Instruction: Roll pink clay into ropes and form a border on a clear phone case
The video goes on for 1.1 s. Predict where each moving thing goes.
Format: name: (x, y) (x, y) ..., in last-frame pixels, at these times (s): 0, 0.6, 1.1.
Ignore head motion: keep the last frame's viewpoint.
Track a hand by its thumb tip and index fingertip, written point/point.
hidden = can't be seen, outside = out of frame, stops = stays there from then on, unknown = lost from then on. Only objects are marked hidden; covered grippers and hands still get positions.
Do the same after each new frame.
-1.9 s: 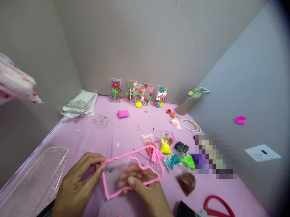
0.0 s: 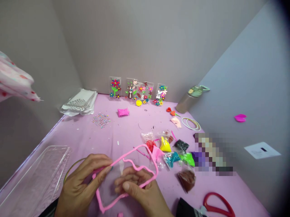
left hand: (111, 167)/(111, 164) (110, 162)/(109, 164) (109, 161)/(110, 161)

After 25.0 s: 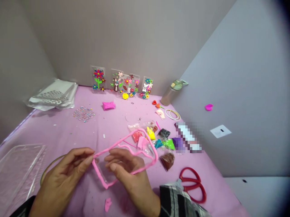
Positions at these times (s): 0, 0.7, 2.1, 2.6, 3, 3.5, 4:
clear phone case with pink clay border: (125, 159) (126, 155) (125, 162) (125, 161) (123, 160) (121, 163) (115, 167)
right hand: (108, 167)/(109, 155) (112, 161)/(112, 151) (108, 169)/(107, 157) (108, 169)/(107, 157) (107, 169)/(107, 158) (102, 175)/(101, 162) (96, 181)/(95, 167)

